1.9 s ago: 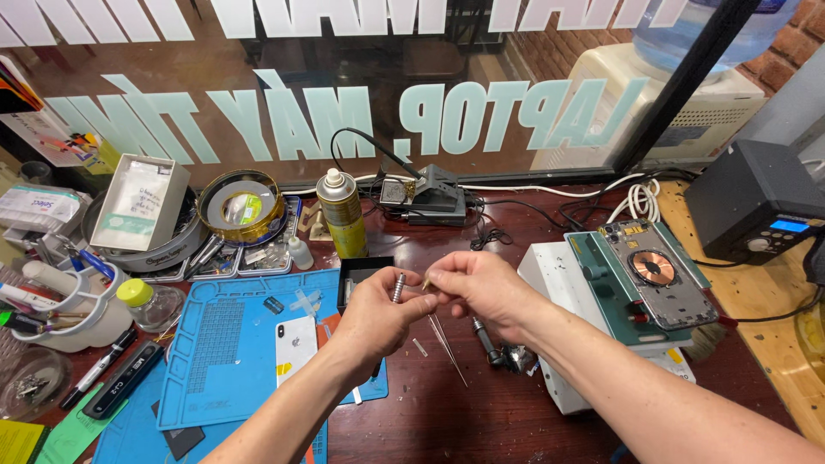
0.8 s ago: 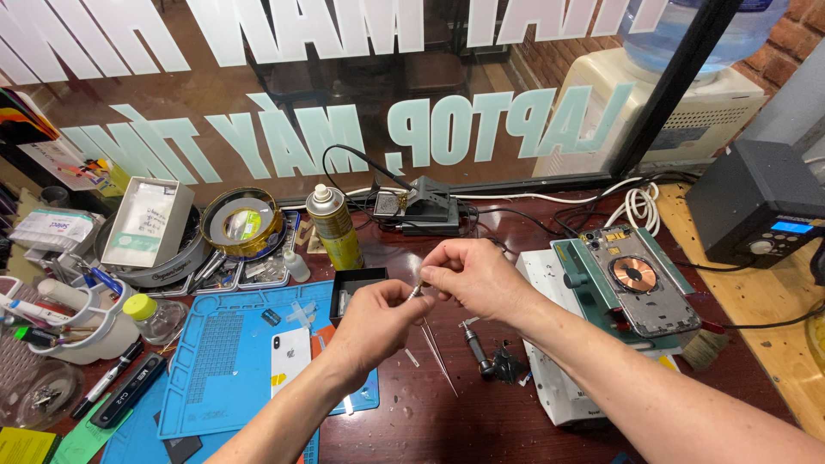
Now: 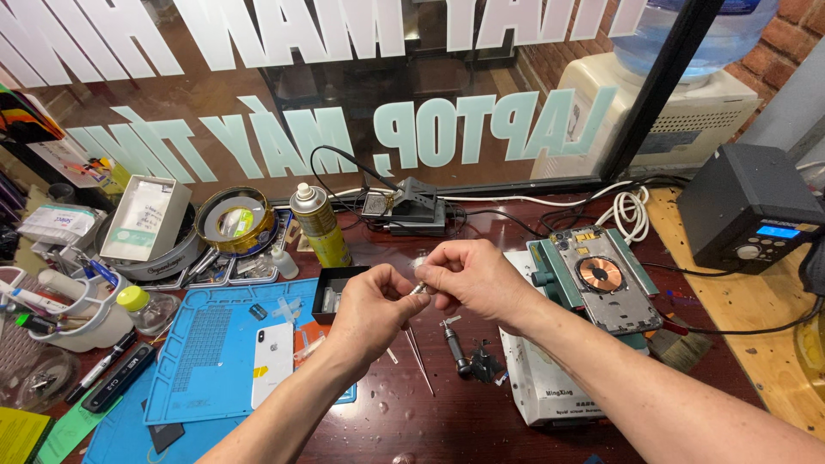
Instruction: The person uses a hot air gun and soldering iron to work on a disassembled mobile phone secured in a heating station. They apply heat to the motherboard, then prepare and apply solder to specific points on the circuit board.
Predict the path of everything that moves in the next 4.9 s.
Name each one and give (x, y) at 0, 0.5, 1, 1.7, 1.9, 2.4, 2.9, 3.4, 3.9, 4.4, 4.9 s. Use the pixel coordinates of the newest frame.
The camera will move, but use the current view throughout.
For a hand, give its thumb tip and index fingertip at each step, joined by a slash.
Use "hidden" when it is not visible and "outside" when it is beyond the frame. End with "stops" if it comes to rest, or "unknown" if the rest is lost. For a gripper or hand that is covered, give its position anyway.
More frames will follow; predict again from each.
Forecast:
metal craft knife handle: (415, 293) (404, 299) (323, 309) (273, 305) (284, 306) (284, 307) (289, 308) (282, 306) (324, 296) (364, 301) (356, 312)
small clear plastic blade case: hidden hidden hidden hidden (357, 307) (356, 303) (360, 296) (317, 289) (353, 271) (390, 265) (396, 271)
left hand: (424, 296)/(410, 300) (417, 304)/(401, 308) (338, 310)/(326, 312) (285, 305)/(277, 309) (296, 306)/(287, 309) (295, 308)/(285, 312) (300, 309)/(293, 313) (303, 275)/(312, 280) (337, 251)/(350, 261) (376, 255)/(386, 267) (376, 272)/(395, 269)
right hand: (421, 270)/(421, 277) (407, 282)/(416, 292) (372, 279)/(376, 289) (350, 314)/(356, 287) (354, 298)/(362, 289) (357, 317)/(363, 295) (364, 303)/(364, 298) (324, 292)/(321, 287) (357, 271)/(353, 271) (389, 269)/(386, 258) (405, 256)/(392, 256)

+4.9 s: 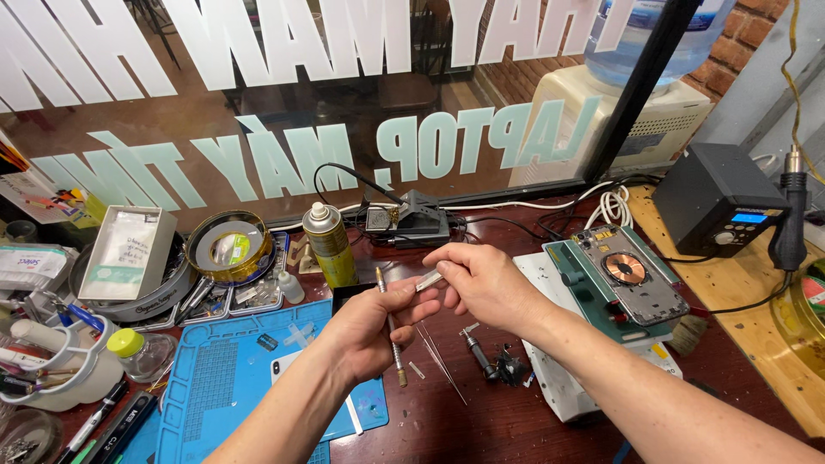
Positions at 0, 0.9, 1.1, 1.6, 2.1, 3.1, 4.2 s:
metal craft knife handle: (391, 326) (365, 296) (363, 292) (360, 295) (368, 287) (370, 306) (348, 294)
small clear plastic blade case: (429, 281) (409, 281) (411, 285) (410, 281) (413, 275) (410, 289) (396, 292)
left hand: (408, 284)/(423, 279) (397, 273)/(394, 269) (401, 272)/(392, 262) (389, 262)/(388, 254) (399, 273)/(407, 260) (390, 270)/(398, 260) (384, 275)/(385, 265)
right hand: (441, 265)/(425, 266) (421, 290)/(414, 291) (421, 293)/(414, 293) (420, 286)/(412, 290) (423, 279)/(416, 283) (419, 288)/(416, 297) (406, 297)/(396, 296)

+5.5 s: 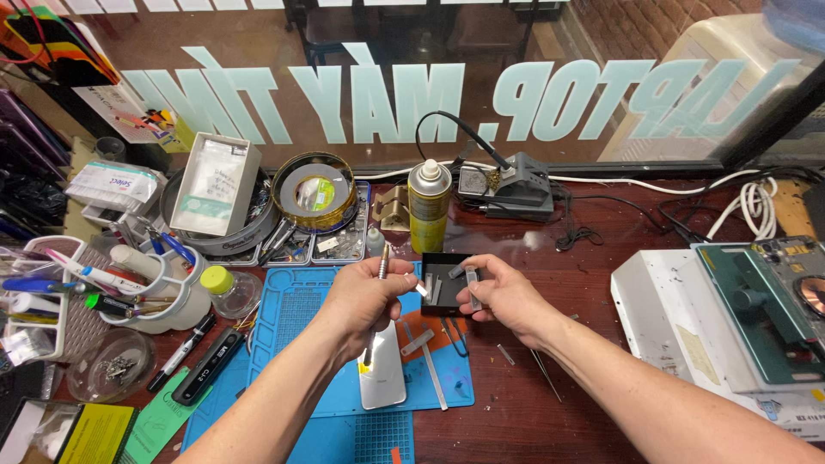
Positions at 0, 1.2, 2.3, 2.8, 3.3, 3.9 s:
metal craft knife handle: (376, 302) (388, 307) (513, 281) (531, 280) (541, 327) (524, 346)
small clear plastic blade case: (473, 287) (450, 283) hidden hidden (475, 274) (475, 274)
thin flat knife blade: (423, 290) (434, 291) (555, 262) (581, 265) (580, 315) (561, 333)
left hand: (414, 281)/(414, 272) (423, 284)/(421, 272) (539, 280)/(546, 271) (555, 285)/(557, 274) (562, 333)/(553, 317) (546, 351)/(544, 344)
right hand: (471, 283)/(463, 269) (445, 271)/(442, 273) (572, 257)/(569, 267) (601, 264)/(596, 275) (600, 306)/(604, 314) (577, 323)/(584, 333)

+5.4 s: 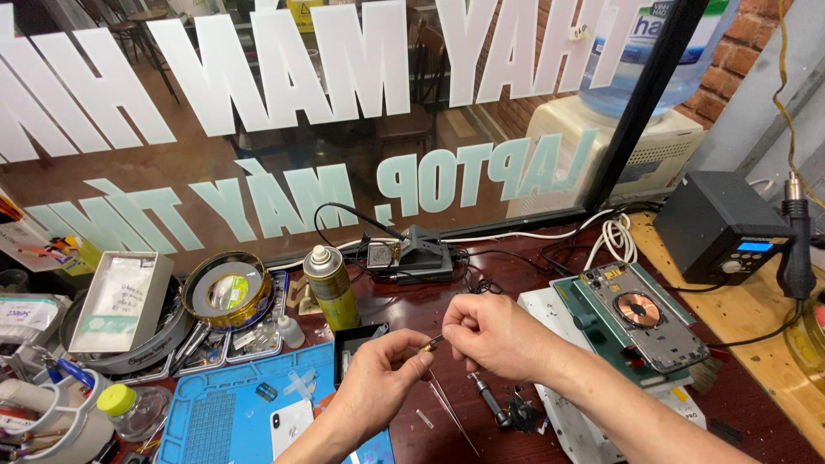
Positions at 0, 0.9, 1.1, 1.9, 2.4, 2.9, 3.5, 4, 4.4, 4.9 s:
metal craft knife handle: (415, 357) (439, 338) (445, 342) (428, 375) (452, 373) (503, 370) (552, 341) (611, 328) (677, 241) (632, 273)
thin flat knife blade: (437, 340) (457, 320) (464, 321) (453, 302) (471, 305) (516, 304) (583, 270) (629, 250) (611, 261) (592, 271)
left hand: (432, 357)/(434, 351) (453, 340)/(459, 336) (453, 343)/(459, 341) (440, 339)/(451, 349) (471, 355)/(466, 360) (515, 358)/(516, 371) (568, 327)/(565, 335) (634, 310)/(625, 325) (602, 276)/(594, 280) (549, 275)/(545, 272)
right hand: (445, 332)/(455, 342) (467, 305)/(461, 291) (472, 304)/(465, 282) (447, 328)/(438, 331) (463, 324)/(464, 336) (509, 327)/(510, 336) (566, 290)/(570, 297) (622, 268)/(613, 281) (680, 229)/(660, 233) (631, 277)/(622, 272)

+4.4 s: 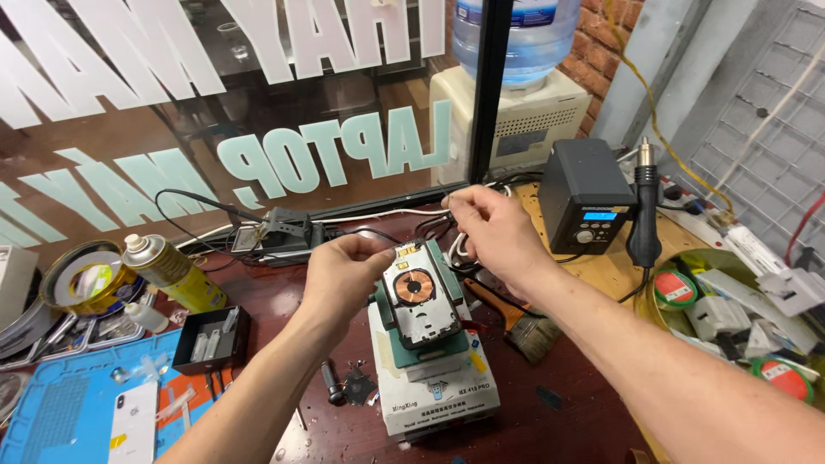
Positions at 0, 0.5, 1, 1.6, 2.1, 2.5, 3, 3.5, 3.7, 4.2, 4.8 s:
metal craft knife handle: (454, 217) (435, 249) (428, 256) (428, 259) (426, 258) (426, 263) (425, 264) (426, 246) stops
thin flat knife blade: (390, 239) (396, 249) (396, 252) (397, 254) (397, 252) (396, 255) (396, 256) (398, 249) stops
right hand: (451, 204)/(443, 209) (431, 254)/(429, 249) (428, 252)/(430, 253) (428, 253)/(433, 256) (425, 251)/(430, 254) (426, 257)/(433, 258) (420, 258)/(428, 259) (426, 248)/(433, 246) (424, 247)/(432, 247) (428, 246)/(437, 247) (427, 244)/(429, 243)

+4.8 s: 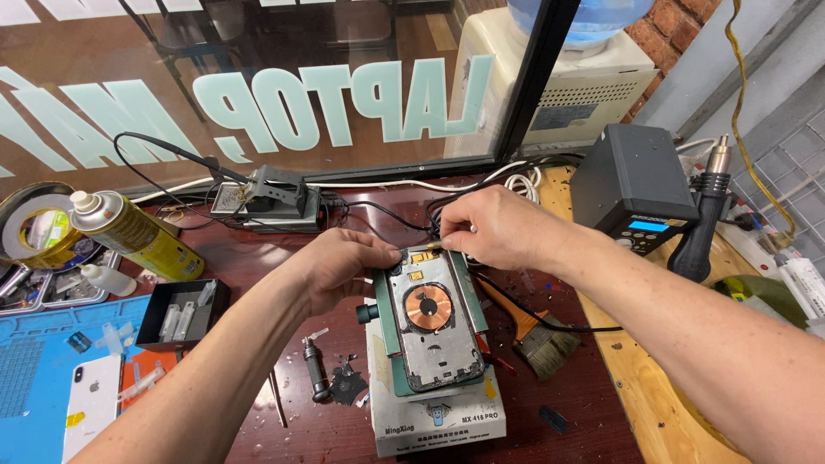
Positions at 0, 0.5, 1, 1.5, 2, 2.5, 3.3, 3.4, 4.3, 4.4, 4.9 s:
metal craft knife handle: (449, 241) (446, 241) (485, 229) (514, 233) (531, 240) (743, 237) (708, 204) (673, 189) (505, 216) (520, 204) (494, 176)
thin flat knife blade: (415, 247) (411, 247) (436, 214) (477, 207) (507, 216) hidden hidden hidden (461, 159) (456, 170) (431, 225)
black hot air gun: (703, 222) (703, 222) (703, 222) (703, 222) (703, 222) (700, 224) (656, 160) (603, 172) (196, 131) (208, 147) (259, 155)
left hand: (396, 255)/(398, 259) (397, 254)/(397, 258) (415, 257)/(411, 258) (431, 235)/(425, 243) (430, 245)/(425, 248) (427, 225)/(423, 241) (463, 175)/(473, 189) (431, 176)/(450, 191) (226, 126)/(231, 146) (231, 132)/(237, 154) (289, 156)/(293, 170)
right hand: (448, 244)/(449, 242) (446, 242)/(446, 240) (459, 237)/(462, 231) (497, 239)/(497, 243) (506, 240)/(508, 246) (692, 232)/(710, 241) (659, 217)/(695, 185) (630, 209)/(655, 167) (485, 188)/(466, 169) (509, 170)/(494, 152) (469, 182)/(456, 198)

